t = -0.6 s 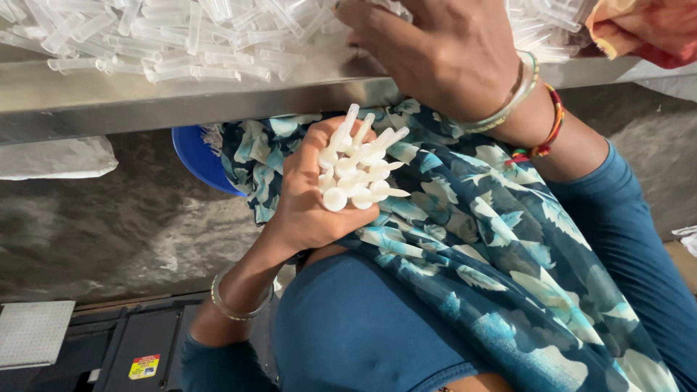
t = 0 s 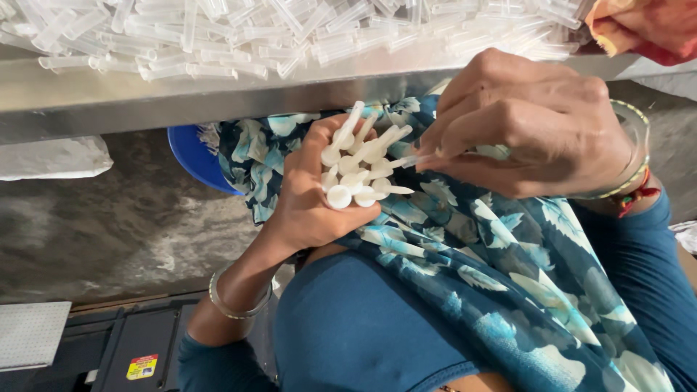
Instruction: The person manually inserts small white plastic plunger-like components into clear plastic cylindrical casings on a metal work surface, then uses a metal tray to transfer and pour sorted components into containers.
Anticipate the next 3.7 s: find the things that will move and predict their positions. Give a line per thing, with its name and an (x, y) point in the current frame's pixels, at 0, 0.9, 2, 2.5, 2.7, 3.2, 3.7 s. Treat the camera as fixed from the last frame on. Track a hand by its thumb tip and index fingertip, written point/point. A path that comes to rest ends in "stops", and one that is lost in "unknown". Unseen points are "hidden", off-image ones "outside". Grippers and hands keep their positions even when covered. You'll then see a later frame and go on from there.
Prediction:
bunch of white plastic nozzle components: (360, 167) (353, 155) (358, 151) (361, 151) stops
clear plastic cylindrical casing: (406, 161) (401, 150) (406, 143) (409, 144) (412, 141) (410, 145) (408, 147)
left hand: (380, 201)/(357, 119) (372, 187)/(352, 118) (377, 185)/(350, 112) (380, 184)/(355, 111) (381, 183)/(356, 108) (383, 189)/(356, 107) (383, 189)/(358, 110)

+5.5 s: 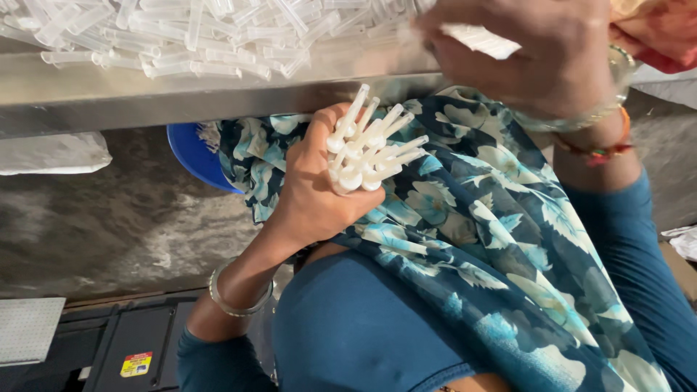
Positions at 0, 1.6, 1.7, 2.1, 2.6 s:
bunch of white plastic nozzle components: (367, 150) (370, 153) (370, 153) (377, 153) (381, 153)
left hand: (380, 182)/(359, 108) (385, 187)/(366, 116) (385, 187)/(367, 116) (397, 182)/(371, 119) (389, 184)/(366, 116)
right hand: (442, 55)/(424, 43) (449, 155)/(433, 145) (440, 164)/(426, 152) (407, 196)/(404, 162) (430, 7)/(438, 14)

